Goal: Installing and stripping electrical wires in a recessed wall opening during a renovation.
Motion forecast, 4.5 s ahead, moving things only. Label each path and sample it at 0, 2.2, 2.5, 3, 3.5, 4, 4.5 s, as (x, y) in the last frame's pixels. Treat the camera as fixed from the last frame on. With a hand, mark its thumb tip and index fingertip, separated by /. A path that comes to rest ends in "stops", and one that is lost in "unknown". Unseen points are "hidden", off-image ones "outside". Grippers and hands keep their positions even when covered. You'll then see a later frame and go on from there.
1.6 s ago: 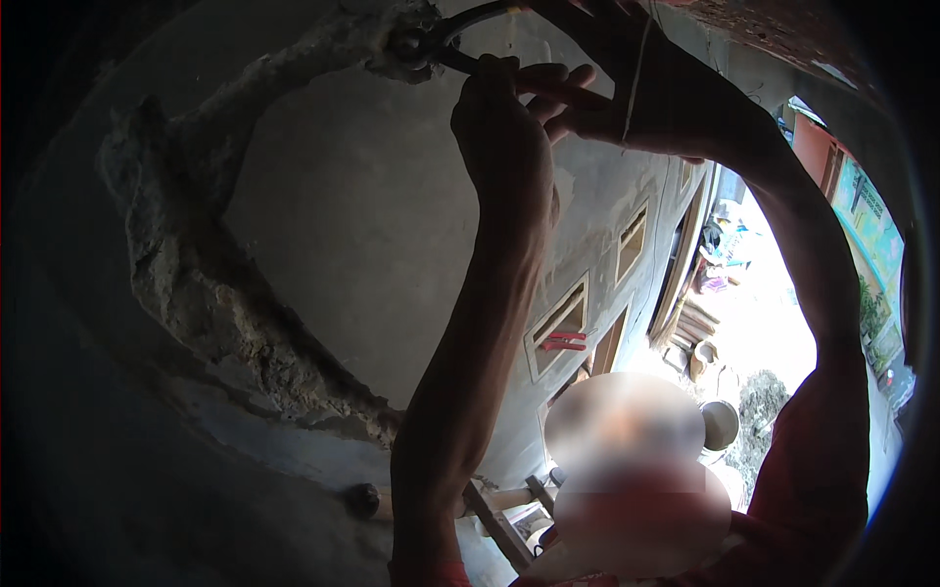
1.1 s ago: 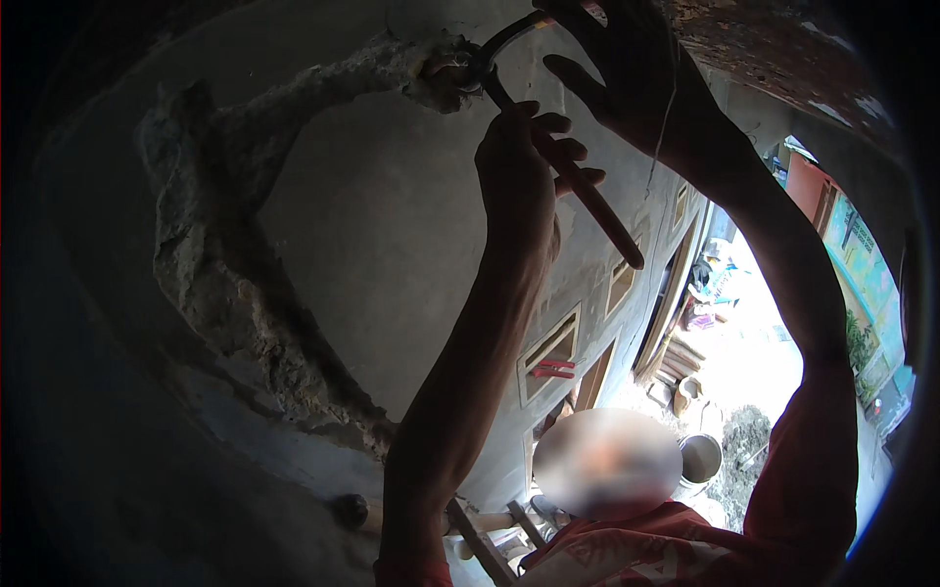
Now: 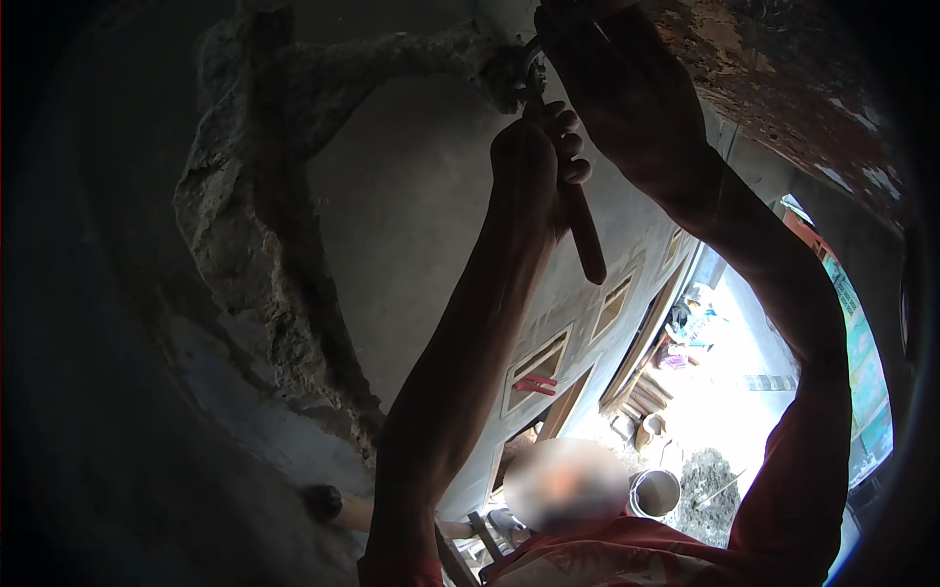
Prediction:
long pincers with red and yellow handles: (540, 114) (573, 135) (565, 164) (513, 163) (524, 169) (543, 162) (526, 166)
left hand: (535, 110)/(560, 110) (545, 60)/(566, 84) (547, 83)/(555, 108) (532, 102)/(523, 146) (541, 152)/(532, 175) (561, 175)/(557, 186) (550, 181)/(551, 190)
right hand: (575, 49)/(564, 9) (645, 118)/(592, 161) (570, 188)/(564, 207) (493, 197)/(480, 228) (512, 219)/(490, 216) (544, 234)/(522, 204) (545, 271)/(541, 184)

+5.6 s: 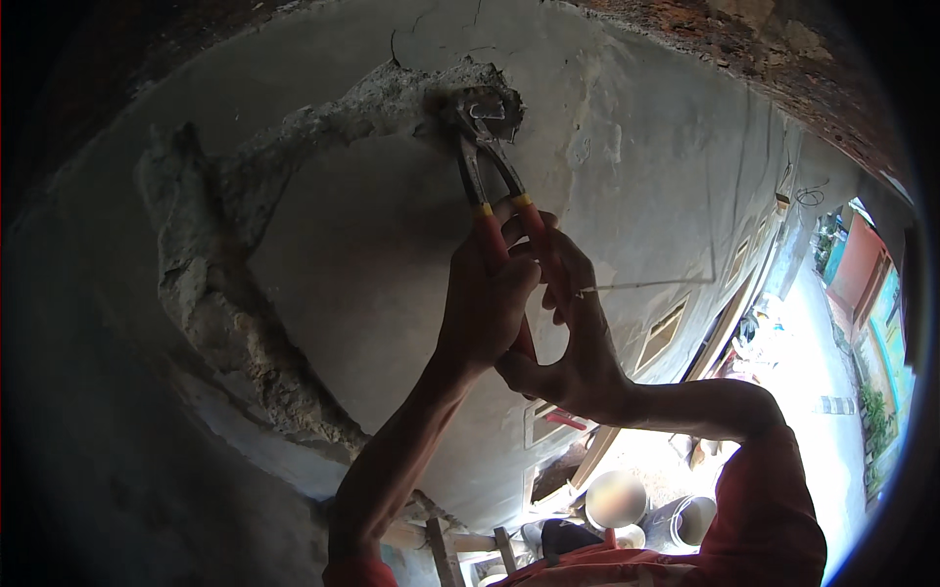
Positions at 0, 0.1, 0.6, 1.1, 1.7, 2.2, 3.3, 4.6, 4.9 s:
long pincers with red and yellow handles: (504, 217) (507, 216) (544, 196) (545, 183) (554, 177) (562, 173) (543, 199) (555, 199) (547, 194)
left hand: (526, 265)/(539, 209) (525, 266)/(543, 210) (564, 223)/(568, 171) (552, 189)/(575, 147) (559, 163)/(587, 138) (587, 173)/(602, 141) (576, 242)/(594, 163) (561, 239)/(593, 174) (562, 215)/(588, 160)
right hand: (510, 356)/(557, 222) (506, 359)/(551, 220) (551, 330)/(568, 184) (558, 293)/(595, 161) (590, 280)/(611, 157) (618, 233)/(648, 218) (629, 308)/(541, 236) (613, 323)/(544, 227) (644, 296)/(554, 218)

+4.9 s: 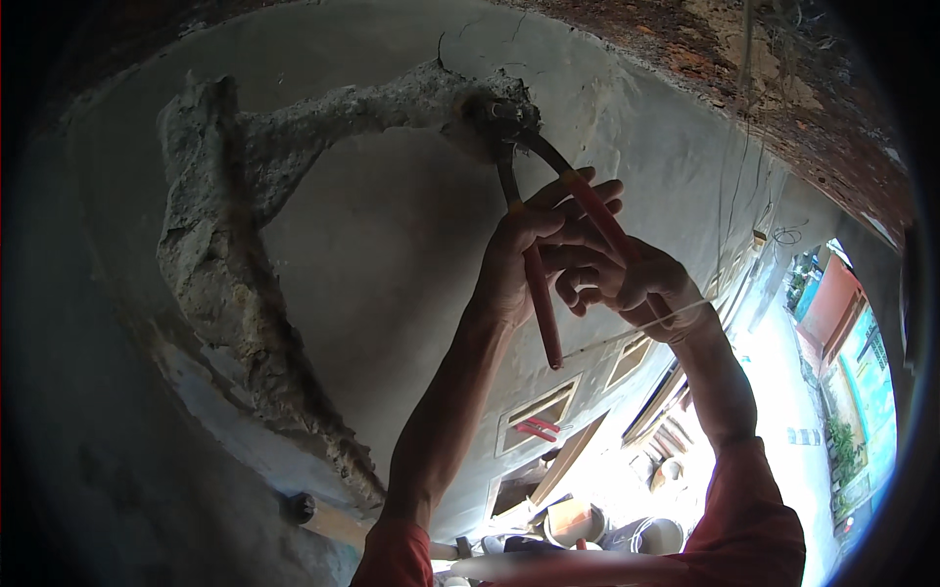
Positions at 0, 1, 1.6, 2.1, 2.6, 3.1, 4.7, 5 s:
long pincers with red and yellow handles: (549, 205) (552, 503) (627, 376) (628, 369) (626, 375) stops
left hand: (563, 224)/(586, 180) (547, 535)/(533, 519) (408, 514)/(400, 500) (427, 521)/(419, 510) (401, 438)/(399, 422) (471, 125)/(479, 92) (419, 92)/(406, 82) (449, 117)/(445, 100)
right hand: (630, 303)/(552, 228) (561, 528)/(550, 505) (614, 384)/(623, 382) (610, 371)/(616, 370) (616, 375)/(620, 373) (624, 403)/(631, 391) (534, 437)/(540, 410) (523, 443)/(515, 424)

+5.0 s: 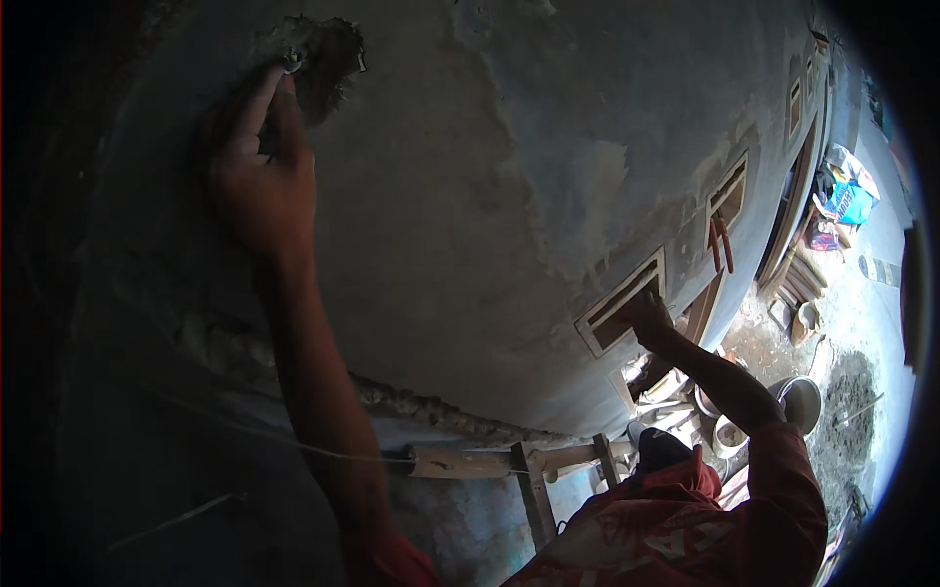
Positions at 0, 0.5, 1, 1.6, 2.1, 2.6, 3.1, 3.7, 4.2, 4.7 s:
red-handled tin snips: (629, 314) (659, 348) (626, 316) (623, 331) (611, 405) (619, 420) (535, 300) outside outside outside
left hand: (287, 91)/(277, 78) (285, 77)/(282, 60) (545, 341)/(542, 319) (584, 412)/(584, 404) (601, 444)/(593, 436) (596, 443)/(599, 438) (478, 342)/(463, 332) (259, 203)/(224, 196) (247, 209)/(216, 202) (255, 206)/(217, 200)
right hand: (632, 324)/(620, 304) (663, 368)/(668, 358) (616, 345)/(598, 345) (609, 345)/(584, 356) (592, 420)/(584, 430) (620, 471)/(585, 428) (562, 327)/(547, 305) outside outside outside

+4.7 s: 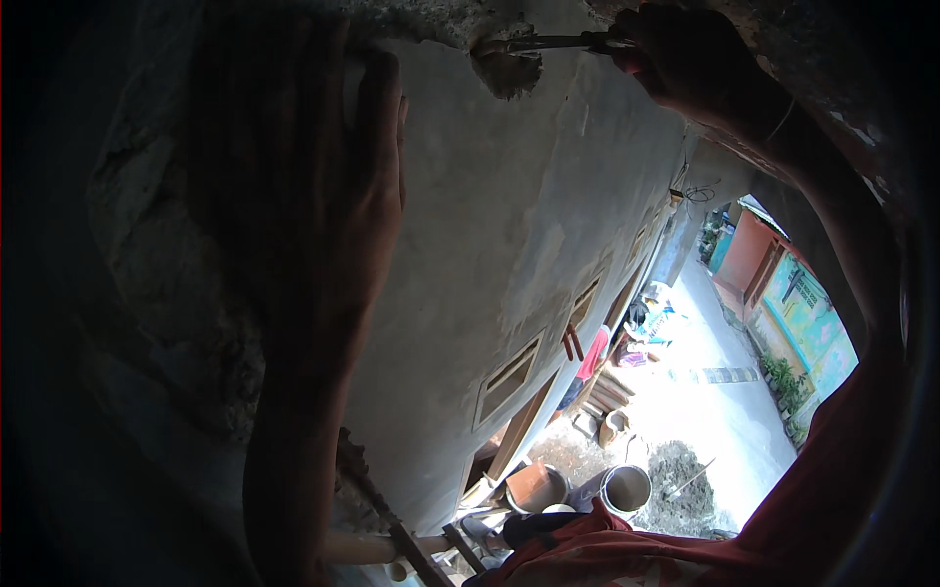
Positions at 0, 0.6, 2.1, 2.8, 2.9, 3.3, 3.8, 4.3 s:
red-handled tin snips: (599, 41) (577, 40) stops
left hand: (396, 100)/(389, 56) (372, 91)/(375, 50) (370, 112)/(373, 75) (377, 116)/(380, 75) (377, 117)/(380, 76) (373, 116)/(376, 75) (379, 115)/(378, 75) (380, 114)/(383, 73)
right hand: (643, 69)/(645, 51) (617, 62)/(629, 44) (614, 60)/(626, 51) (605, 62)/(630, 62) (605, 62)/(630, 64) (608, 57)/(627, 58) (615, 76)/(648, 84) (615, 58)/(650, 49)

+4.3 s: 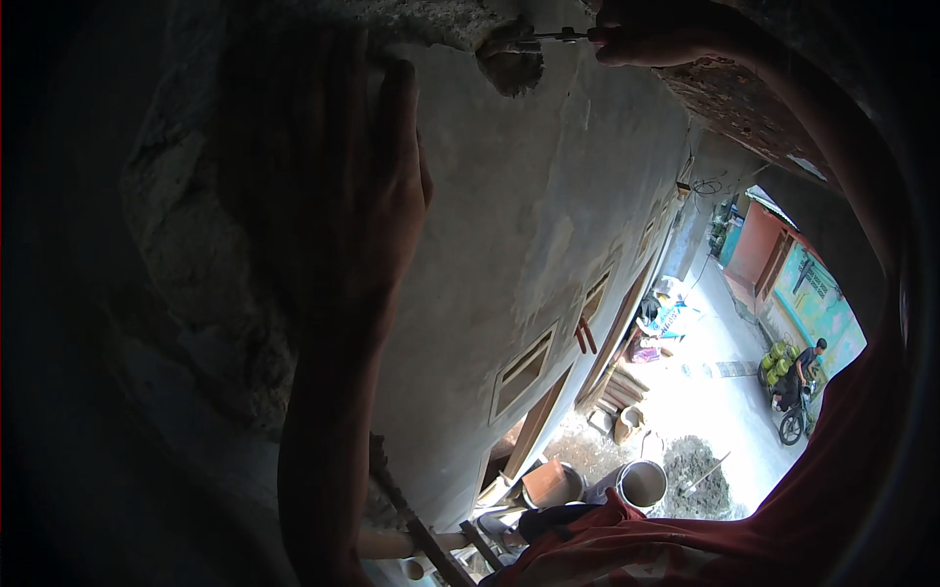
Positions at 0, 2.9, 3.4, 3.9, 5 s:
right hand: (610, 50)/(644, 40) (602, 60)/(648, 59) (598, 78)/(641, 78) unknown

